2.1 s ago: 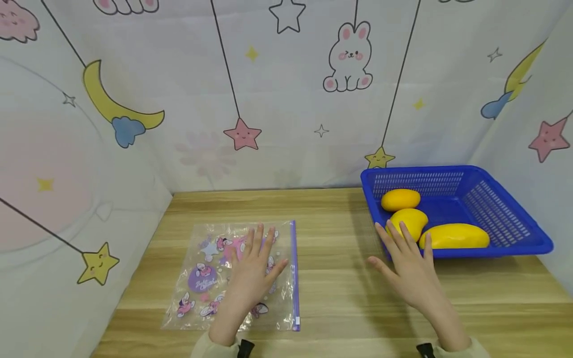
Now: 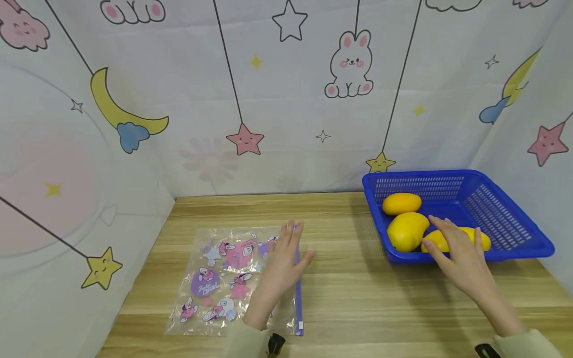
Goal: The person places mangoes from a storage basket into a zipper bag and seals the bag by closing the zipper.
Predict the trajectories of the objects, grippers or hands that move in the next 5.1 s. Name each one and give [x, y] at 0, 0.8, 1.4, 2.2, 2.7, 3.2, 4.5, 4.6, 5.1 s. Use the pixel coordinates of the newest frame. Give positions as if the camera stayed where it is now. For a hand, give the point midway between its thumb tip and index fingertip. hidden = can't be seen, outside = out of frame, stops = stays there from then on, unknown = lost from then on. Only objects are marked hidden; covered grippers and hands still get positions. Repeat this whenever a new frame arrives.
left hand: [303, 235] [326, 231] [338, 228] [364, 227] [375, 230] [385, 236] [392, 239] stops
right hand: [419, 227] [433, 223] [444, 218] [462, 217] [475, 218] [486, 219] [521, 218] stops

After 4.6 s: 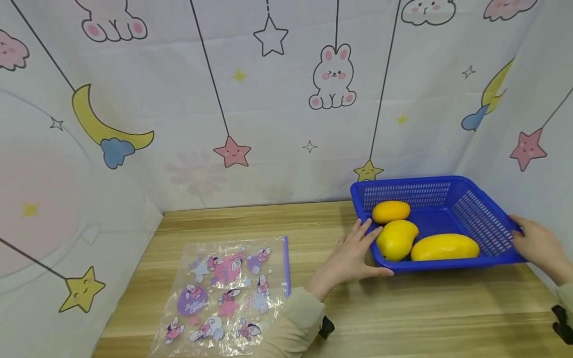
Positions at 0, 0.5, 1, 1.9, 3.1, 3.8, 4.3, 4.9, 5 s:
blue plastic basket: [438, 223] [439, 223] [438, 223] [435, 225] [428, 229] [425, 231] [424, 233] stops
plump yellow mango: [397, 240] [397, 240] [397, 240] [392, 243] [384, 248] [383, 249] [380, 252] [376, 254] [375, 254]
left hand: [381, 248] [379, 250] [379, 251] [372, 254] [364, 260] unknown
right hand: [506, 222] [507, 223] [505, 223] [500, 225] [493, 230] [490, 231] [487, 233] stops

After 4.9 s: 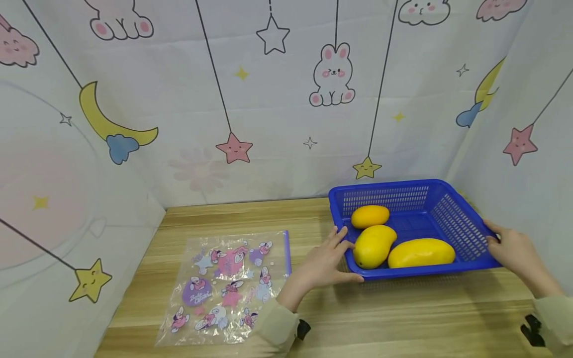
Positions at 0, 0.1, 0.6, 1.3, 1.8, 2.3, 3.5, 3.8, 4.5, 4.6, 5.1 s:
blue plastic basket: [415, 228] [415, 228] [413, 230] [410, 233] [409, 234] [406, 236] [402, 241] stops
plump yellow mango: [373, 246] [373, 246] [371, 248] [367, 250] [365, 252] [364, 254] [360, 260] stops
left hand: [353, 260] [352, 261] [349, 263] [345, 266] [343, 268] [341, 271] [336, 279] [335, 280] [331, 277] [328, 275] [314, 272]
right hand: [477, 228] [476, 228] [475, 230] [472, 232] [470, 233] [469, 234] [466, 239] [467, 240] stops

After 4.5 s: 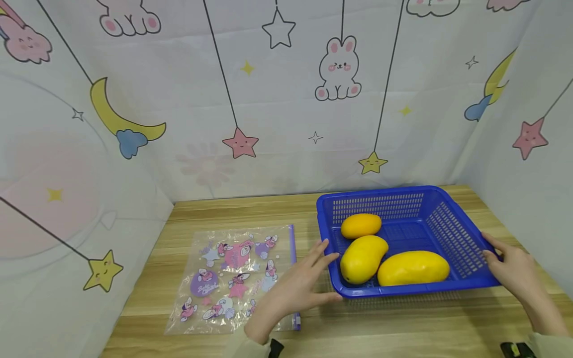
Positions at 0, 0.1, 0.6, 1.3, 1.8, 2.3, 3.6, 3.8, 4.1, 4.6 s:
left hand: [335, 271] [333, 269] [319, 266] [302, 267] [297, 263] [295, 261] [289, 268] [289, 267] [287, 268] [285, 262]
right hand: [475, 239] [476, 239] [476, 240] [476, 240] [476, 240] [473, 237] [463, 226] [457, 225] [444, 223] [413, 217]

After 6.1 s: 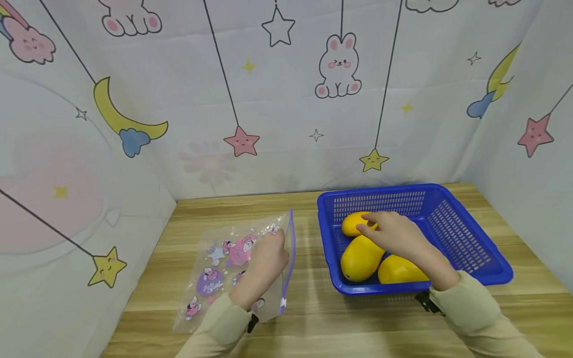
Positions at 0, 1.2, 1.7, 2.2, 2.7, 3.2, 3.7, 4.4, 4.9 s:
clear printed zipper bag: [241, 270] [248, 267] [254, 264] [258, 260] [264, 255] [275, 250] [279, 248] stops
left hand: [274, 248] [277, 240] [281, 235] [281, 230] [282, 222] [284, 220] [282, 220] [275, 211] [270, 216]
right hand: [353, 223] [318, 232] [306, 230] [302, 227] [303, 224] [309, 222] [315, 223] [324, 224] [327, 227]

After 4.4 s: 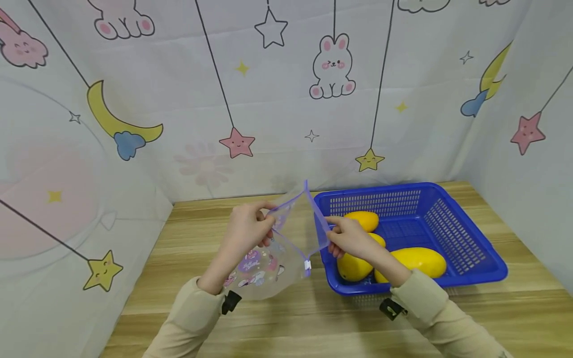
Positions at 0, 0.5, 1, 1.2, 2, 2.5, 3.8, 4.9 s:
right hand: [319, 225] [323, 228] [315, 229] [313, 228] [321, 228] [331, 241] [345, 264] [343, 256]

